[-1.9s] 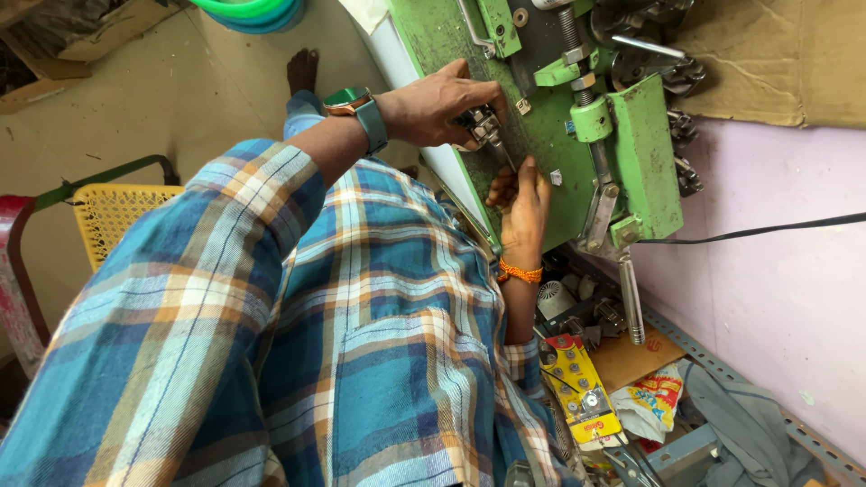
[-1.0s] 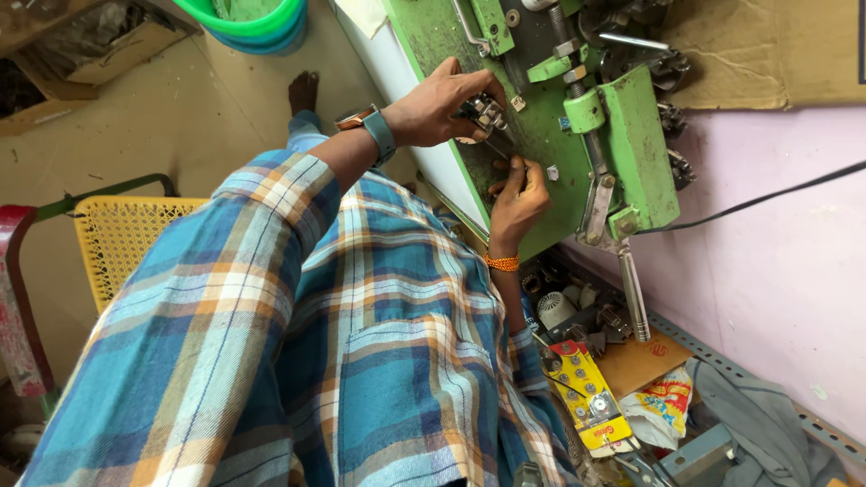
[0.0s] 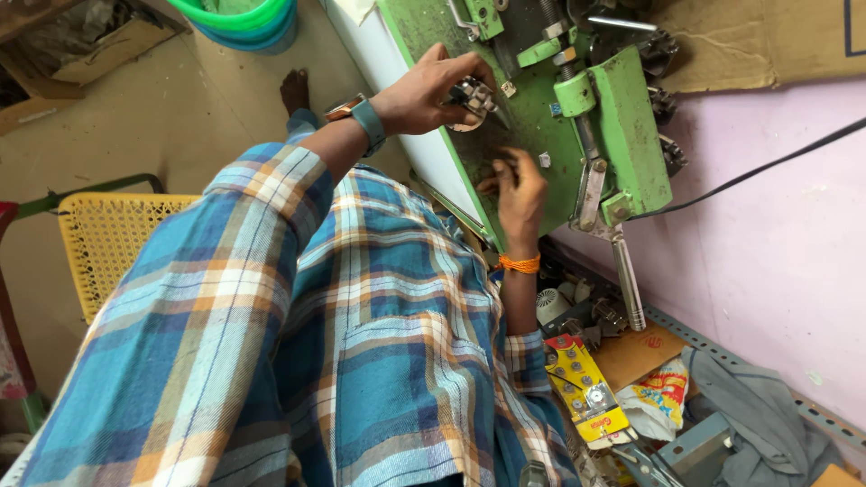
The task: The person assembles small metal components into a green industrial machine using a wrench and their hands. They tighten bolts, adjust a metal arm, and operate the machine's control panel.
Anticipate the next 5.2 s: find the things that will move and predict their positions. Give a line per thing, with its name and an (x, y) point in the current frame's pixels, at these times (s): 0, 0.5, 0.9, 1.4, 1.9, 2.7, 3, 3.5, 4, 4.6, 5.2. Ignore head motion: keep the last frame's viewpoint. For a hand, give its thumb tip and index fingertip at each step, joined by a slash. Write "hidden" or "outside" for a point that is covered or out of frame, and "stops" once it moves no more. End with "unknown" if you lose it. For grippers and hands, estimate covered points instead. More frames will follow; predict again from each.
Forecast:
metal winding head with angled plates: (475, 99) (475, 100) (477, 101) (475, 102) (474, 105) (476, 109) (479, 107) (484, 107) (518, 104) outside outside
small Allen wrench: (498, 154) (490, 149) (491, 145) (493, 147) (497, 149) (496, 146) (500, 149) (527, 154) hidden hidden hidden
left hand: (472, 127)/(489, 87) (475, 133)/(493, 92) (476, 131)/(494, 92) (475, 131)/(495, 89) (471, 135)/(495, 94) (475, 140)/(495, 95) (475, 135)/(499, 93) (482, 132)/(502, 86) (522, 98)/(503, 72) outside outside
right hand: (496, 160)/(499, 150) (495, 159)/(491, 151) (496, 156)/(494, 148) (499, 157)/(499, 151) (530, 149)/(508, 154) (504, 154)/(506, 146) (507, 154)/(507, 153) (528, 154)/(536, 155) (507, 177)/(566, 110) outside outside

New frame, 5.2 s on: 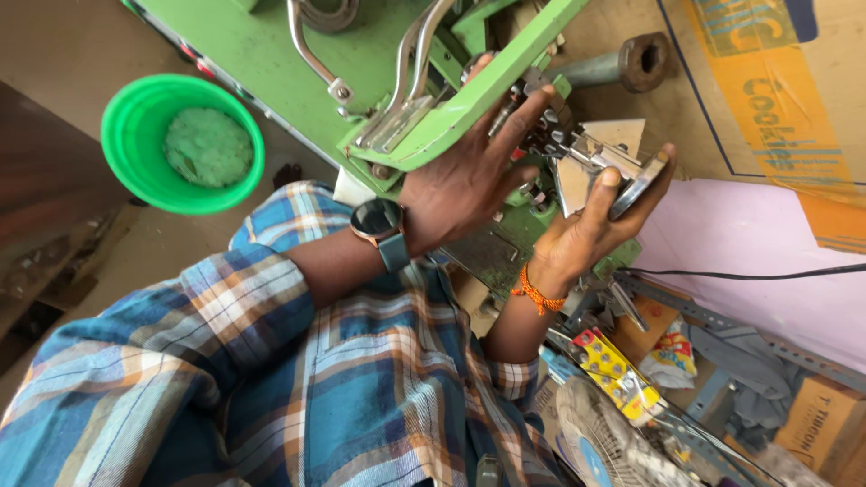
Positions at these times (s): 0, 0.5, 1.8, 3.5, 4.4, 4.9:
metal winding head with angled plates: (613, 169) (604, 154) (691, 255) outside outside outside
round stator with copper coils: (536, 115) (536, 115) (536, 115) (536, 115) (536, 115) (535, 96)
left hand: (533, 172)/(546, 83) (513, 139)/(550, 82) (629, 320)/(635, 283) outside (461, 62)/(476, 38) (467, 67)/(478, 41)
right hand: (608, 174)/(668, 148) (613, 159)/(665, 128) (674, 272)/(758, 184) unknown

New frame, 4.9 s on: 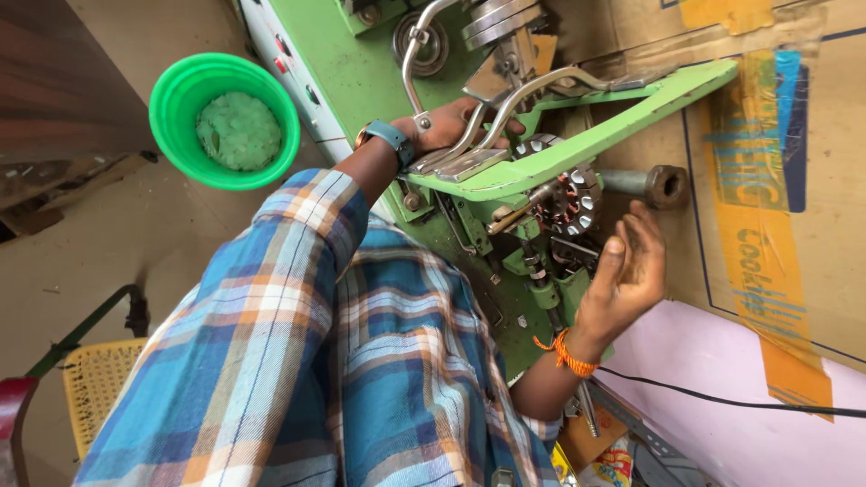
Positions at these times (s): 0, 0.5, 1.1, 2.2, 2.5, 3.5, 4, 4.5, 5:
round stator with copper coils: (558, 189) (558, 193) (557, 187) (556, 181) (551, 169) (563, 167) (543, 155) (545, 159) (527, 175)
steel clamp lever handle: (587, 409) (587, 409) (587, 409) (587, 409) hidden hidden hidden (530, 421) (511, 393)
left hand: (507, 146)/(522, 129) (506, 143)/(527, 129) (519, 154)/(539, 136) (529, 161)/(542, 146) (518, 144)/(517, 124) (520, 142)/(527, 133) (509, 128)/(514, 95) (510, 134)/(510, 113) (386, 123)/(394, 125)
right hand: (614, 238)/(631, 218) (708, 257)/(717, 246) (599, 214)/(619, 204) (564, 195)/(603, 164) (551, 172)/(579, 158) (563, 192)/(563, 178) (565, 182)/(628, 165) (556, 424)/(546, 421) (509, 406)/(501, 384)

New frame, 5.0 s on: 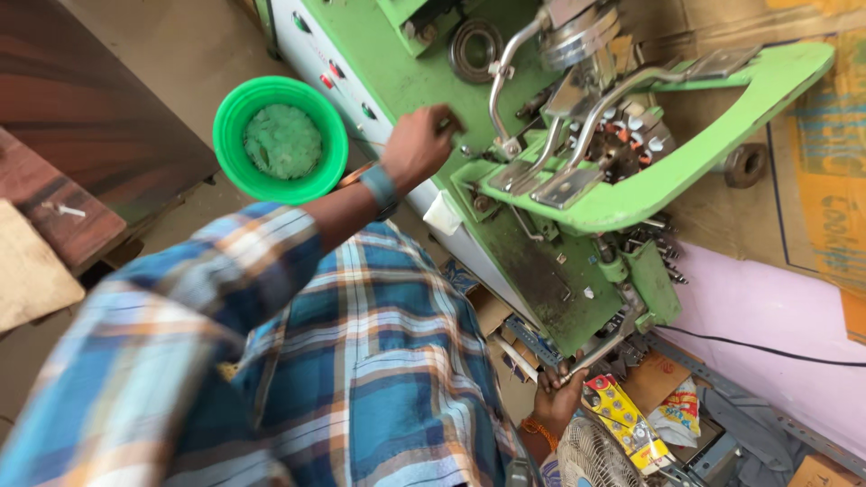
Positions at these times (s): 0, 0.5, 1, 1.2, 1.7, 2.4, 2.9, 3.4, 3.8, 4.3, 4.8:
steel clamp lever handle: (593, 357) (591, 349) (591, 358) (590, 358) (597, 360) (599, 362) (610, 370) (595, 359) (605, 370) (600, 369) (594, 360)
left hand: (456, 130)/(463, 130) (552, 272)/(568, 261) (587, 231)/(620, 225) (581, 235)/(580, 217) (577, 213)/(565, 241) (573, 254)/(567, 248) (584, 223)/(602, 222) (600, 237)/(615, 233) (596, 231)/(600, 228) (592, 229)/(603, 219) (599, 231)/(603, 229)
right hand: (591, 368)/(579, 348) (575, 361)/(566, 349) (570, 373)/(574, 364) (566, 372)/(572, 363) (573, 374)/(569, 362) (574, 376)/(581, 365) (591, 388)/(602, 379) (577, 387)/(581, 380) (589, 382)/(594, 376) (590, 377)/(594, 372) (563, 359)/(565, 351)

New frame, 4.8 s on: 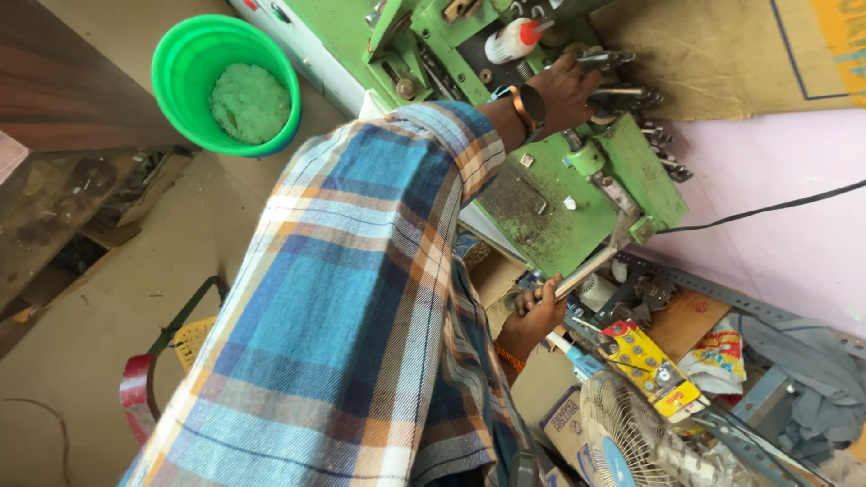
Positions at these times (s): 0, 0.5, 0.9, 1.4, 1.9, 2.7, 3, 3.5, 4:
left hand: (567, 114)/(572, 112) (526, 163)/(553, 144) (331, 48)/(340, 56) outside (406, 15)/outside (369, 167)/(376, 162) outside outside outside
right hand: (553, 284)/(557, 276) (597, 296)/(599, 288) (618, 227)/(616, 217) (451, 228)/(452, 219) (462, 236)/(463, 227) (433, 78)/(422, 83) (479, 85)/(479, 84) outside (564, 34)/(576, 18)

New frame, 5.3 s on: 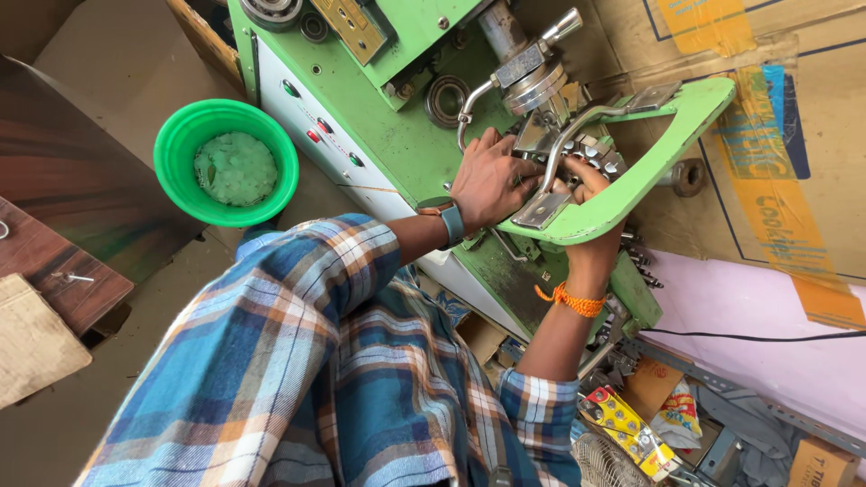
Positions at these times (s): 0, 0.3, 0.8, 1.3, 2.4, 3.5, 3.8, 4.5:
left hand: (533, 187)/(545, 171) (535, 186)/(544, 171) (540, 185)/(549, 169) (541, 182)/(550, 170) (589, 89)/(593, 58) (486, 197)/(485, 194) (495, 195)/(491, 195) (485, 219)/(508, 199)
right hand: (553, 185)/(566, 162) (575, 172)/(577, 176) (566, 176)/(571, 168) (633, 187)/(638, 179) (611, 183)/(616, 175) (574, 245)/(570, 246) (513, 240)/(510, 235) (544, 259)/(537, 259)

